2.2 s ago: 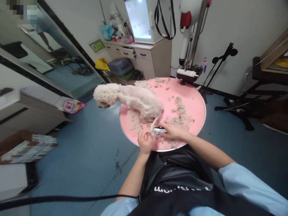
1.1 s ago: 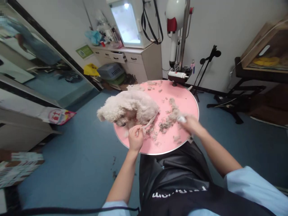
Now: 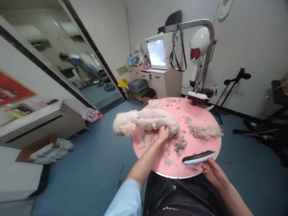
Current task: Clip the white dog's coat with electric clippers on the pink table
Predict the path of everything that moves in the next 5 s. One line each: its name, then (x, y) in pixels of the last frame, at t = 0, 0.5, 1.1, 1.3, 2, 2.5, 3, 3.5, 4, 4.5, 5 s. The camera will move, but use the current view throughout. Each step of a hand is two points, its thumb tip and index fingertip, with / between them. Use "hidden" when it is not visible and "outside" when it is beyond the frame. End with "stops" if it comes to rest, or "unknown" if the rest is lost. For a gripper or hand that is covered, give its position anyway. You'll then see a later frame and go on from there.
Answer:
black and white electric clippers: (199, 158) (193, 162) (192, 158) (200, 161) (198, 145) (192, 146) (201, 142) (197, 142) (194, 144) (207, 144) (221, 139)
small white dog: (147, 122) (153, 125) (164, 130) (175, 142) (174, 143) (172, 138) (174, 139) (174, 138) (174, 137) (176, 140) (178, 138)
right hand: (204, 157)/(201, 153) (203, 157)/(195, 159) (195, 161)/(190, 150) (203, 167)/(196, 155) (183, 146)/(192, 136) (177, 145)/(188, 137) (185, 141)/(190, 138) (183, 143)/(191, 141) (180, 145)/(186, 140) (183, 141)/(188, 137) (196, 145)/(201, 135)

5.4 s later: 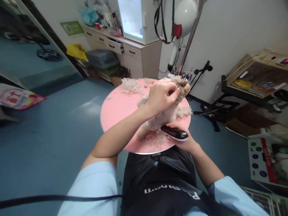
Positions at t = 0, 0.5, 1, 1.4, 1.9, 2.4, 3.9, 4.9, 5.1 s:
black and white electric clippers: (175, 133) (172, 136) (169, 137) (196, 106) (189, 113) (176, 132) (177, 120) (168, 102) (166, 94)
small white dog: (164, 115) (165, 116) (165, 115) (163, 115) (160, 116) (162, 115) (154, 111) (148, 109) (150, 110)
left hand: (179, 89)/(173, 97) (182, 89)/(173, 98) (176, 90)/(167, 98) (162, 91)/(155, 100) (158, 91)/(151, 101) (159, 91)/(152, 100) (136, 108)/(136, 113) (142, 105)/(137, 102) (151, 108)/(144, 104)
right hand: (168, 136)/(172, 125) (163, 137)/(169, 129) (159, 139)/(165, 133) (181, 117)/(188, 106) (173, 121)/(178, 112) (165, 135)/(173, 126) (172, 126)/(171, 118) (162, 111)/(162, 106) (160, 105)/(160, 99)

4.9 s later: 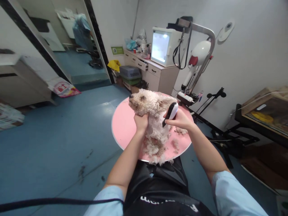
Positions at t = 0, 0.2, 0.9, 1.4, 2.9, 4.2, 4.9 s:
black and white electric clippers: (171, 113) (170, 107) (178, 121) (176, 130) (149, 153) (180, 123) (178, 139)
left hand: (149, 112)/(146, 109) (156, 116)/(151, 112) (155, 113)/(151, 111) (156, 115)/(152, 111) (156, 116)/(155, 114) unknown
right hand: (164, 120)/(166, 116) (163, 114)/(165, 110) (168, 124)/(169, 122) (164, 134)/(168, 128) (150, 151)/(149, 142) (171, 125)/(176, 120) (171, 139)/(176, 135)

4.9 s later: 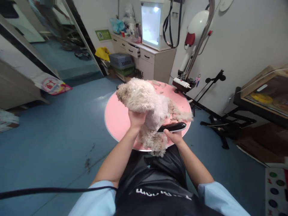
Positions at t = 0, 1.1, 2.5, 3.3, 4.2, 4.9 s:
black and white electric clippers: (173, 128) (178, 136) (159, 125) (158, 129) (166, 130) (164, 133)
small white dog: (148, 108) hidden (143, 106) (139, 106) (138, 109) (138, 109)
right hand: (165, 128)/(171, 124) (166, 135)/(172, 133) (150, 131)/(159, 127) (150, 136)/(155, 132) (160, 131)/(161, 129) (162, 131)/(158, 133)

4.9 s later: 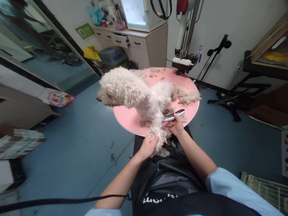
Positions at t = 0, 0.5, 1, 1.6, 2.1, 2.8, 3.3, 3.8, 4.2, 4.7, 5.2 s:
black and white electric clippers: (174, 116) (170, 125) (171, 106) (173, 111) (172, 112) (171, 109) (165, 121) (164, 124) (168, 123) (173, 124) (169, 128)
left hand: (161, 136)/(161, 134) (161, 141)/(161, 136) (155, 144)/(158, 139) (156, 144)/(158, 139) (156, 143)/(156, 140) (154, 151)/(154, 146) (153, 152)/(155, 146) (156, 150)/(156, 144) (158, 152)/(158, 148) (159, 150)/(159, 146) (158, 146)/(163, 140)
right hand: (172, 115)/(168, 118) (168, 124)/(168, 124) (165, 108)/(165, 107) (167, 112)/(167, 115) (166, 112)/(167, 116) (169, 108)/(168, 108) (164, 119)/(162, 120) (163, 122)/(161, 125) (167, 122)/(165, 123) (171, 123)/(169, 125) (163, 130)/(167, 130)

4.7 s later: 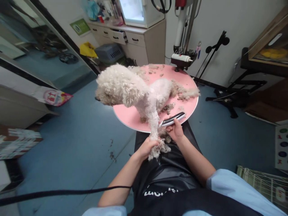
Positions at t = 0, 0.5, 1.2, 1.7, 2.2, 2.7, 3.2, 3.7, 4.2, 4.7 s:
black and white electric clippers: (173, 119) (169, 123) (144, 110) (136, 110) (143, 116) (143, 114) (143, 117) (145, 121) (156, 113) (178, 105)
small white dog: (142, 95) (143, 92) (147, 85) (148, 84) (150, 86) (149, 85) (147, 87) (144, 88) (142, 90) (142, 95)
left hand: (159, 144)/(159, 141) (158, 140)/(163, 135) (163, 136)/(163, 131) (163, 135)/(163, 134) (163, 137)/(163, 134) (164, 136)/(163, 133) (164, 135)/(164, 131) (163, 135)/(162, 132) (161, 135)/(159, 126) (151, 137)/(151, 132)
right hand: (170, 118)/(169, 121) (163, 125)/(167, 125) (147, 118)/(148, 110) (141, 118)/(142, 109) (143, 122)/(146, 119) (143, 121)/(145, 112) (144, 123)/(145, 116) (145, 130)/(147, 122) (154, 121)/(157, 113) (172, 110)/(172, 101)

